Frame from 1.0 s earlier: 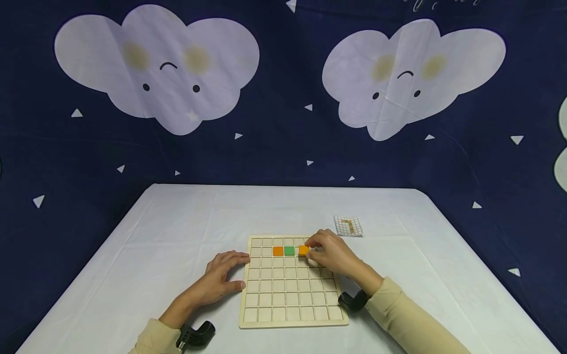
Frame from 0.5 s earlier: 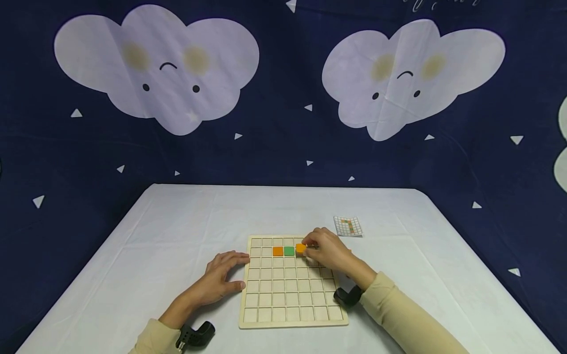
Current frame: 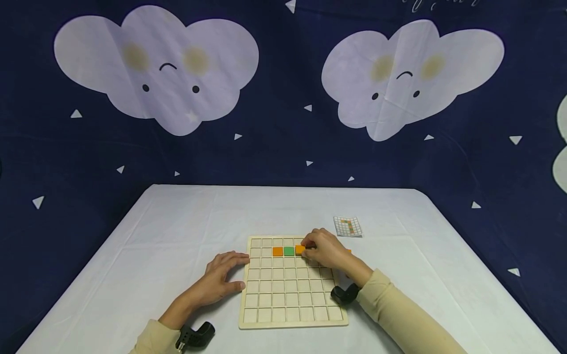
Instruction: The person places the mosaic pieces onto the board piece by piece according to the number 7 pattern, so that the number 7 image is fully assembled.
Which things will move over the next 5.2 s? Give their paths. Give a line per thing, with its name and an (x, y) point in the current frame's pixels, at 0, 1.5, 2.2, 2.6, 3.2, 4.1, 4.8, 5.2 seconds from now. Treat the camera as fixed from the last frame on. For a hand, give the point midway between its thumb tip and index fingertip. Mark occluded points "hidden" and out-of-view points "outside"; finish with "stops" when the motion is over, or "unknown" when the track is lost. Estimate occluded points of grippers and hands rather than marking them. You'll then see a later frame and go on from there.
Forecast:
right hand: (303, 250) (302, 252) (303, 250) (309, 247) (328, 246) (353, 255) (360, 263) (362, 264)

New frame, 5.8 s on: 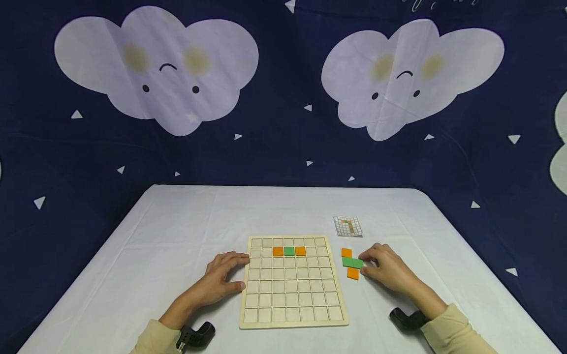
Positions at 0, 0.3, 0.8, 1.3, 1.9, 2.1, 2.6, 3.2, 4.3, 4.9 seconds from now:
green square mosaic tile: (358, 264) (358, 264) (358, 264) (358, 262) (353, 259) (349, 258) (338, 257) (323, 257) (304, 256) (301, 258)
right hand: (362, 265) (362, 266) (362, 265) (362, 264) (356, 260) (353, 259) (342, 259) (327, 258) (308, 257) (305, 259)

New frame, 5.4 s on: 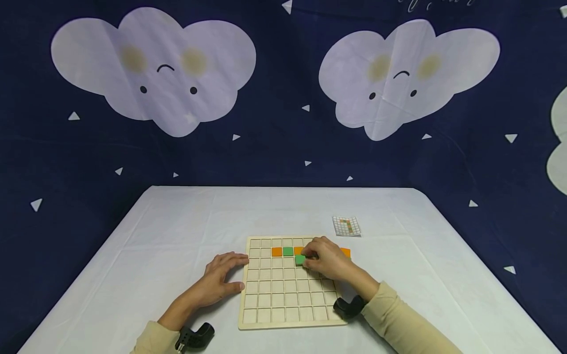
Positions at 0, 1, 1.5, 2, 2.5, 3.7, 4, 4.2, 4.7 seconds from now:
right hand: (303, 261) (302, 262) (303, 262) (309, 256) (320, 251) (351, 255) (353, 263) (354, 266) (355, 273)

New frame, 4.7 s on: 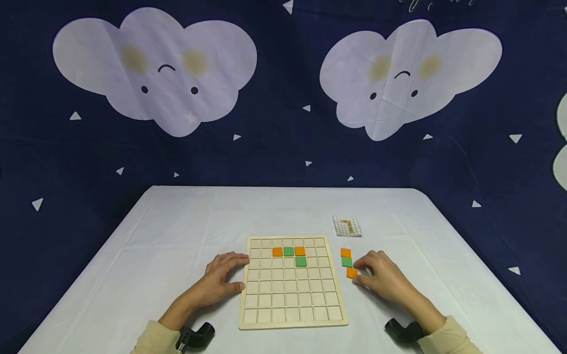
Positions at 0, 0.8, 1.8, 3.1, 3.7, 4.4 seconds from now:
orange square mosaic tile: (352, 273) (352, 274) (351, 271) (332, 263) (316, 264) (306, 266)
right hand: (355, 274) (357, 275) (355, 272) (337, 264) (320, 265) (311, 268)

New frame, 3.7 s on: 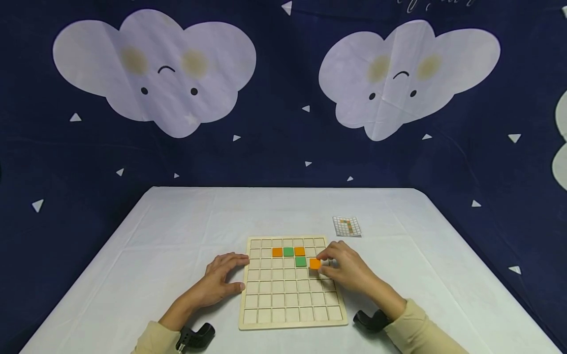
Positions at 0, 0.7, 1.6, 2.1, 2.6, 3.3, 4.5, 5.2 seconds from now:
orange square mosaic tile: (315, 264) (305, 266) (303, 270) stops
right hand: (320, 265) (310, 268) (306, 272) (305, 274) (305, 275) (305, 275) (331, 266) (348, 266)

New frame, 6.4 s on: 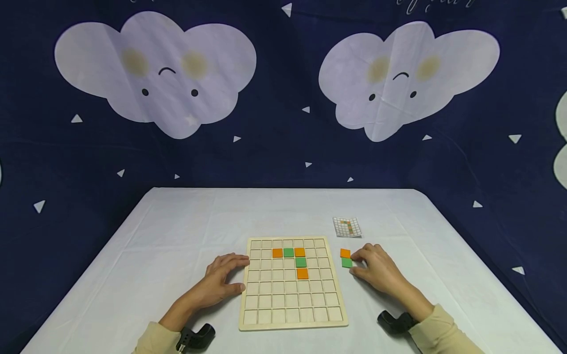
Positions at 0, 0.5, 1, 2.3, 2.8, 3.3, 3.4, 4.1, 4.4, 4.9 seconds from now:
green square mosaic tile: (346, 263) (346, 263) (346, 264) (334, 268) (324, 274) (313, 280) (312, 281) (304, 284) stops
right hand: (353, 266) (351, 265) (351, 265) (338, 270) (330, 276) (319, 281) (317, 282) (308, 286) stops

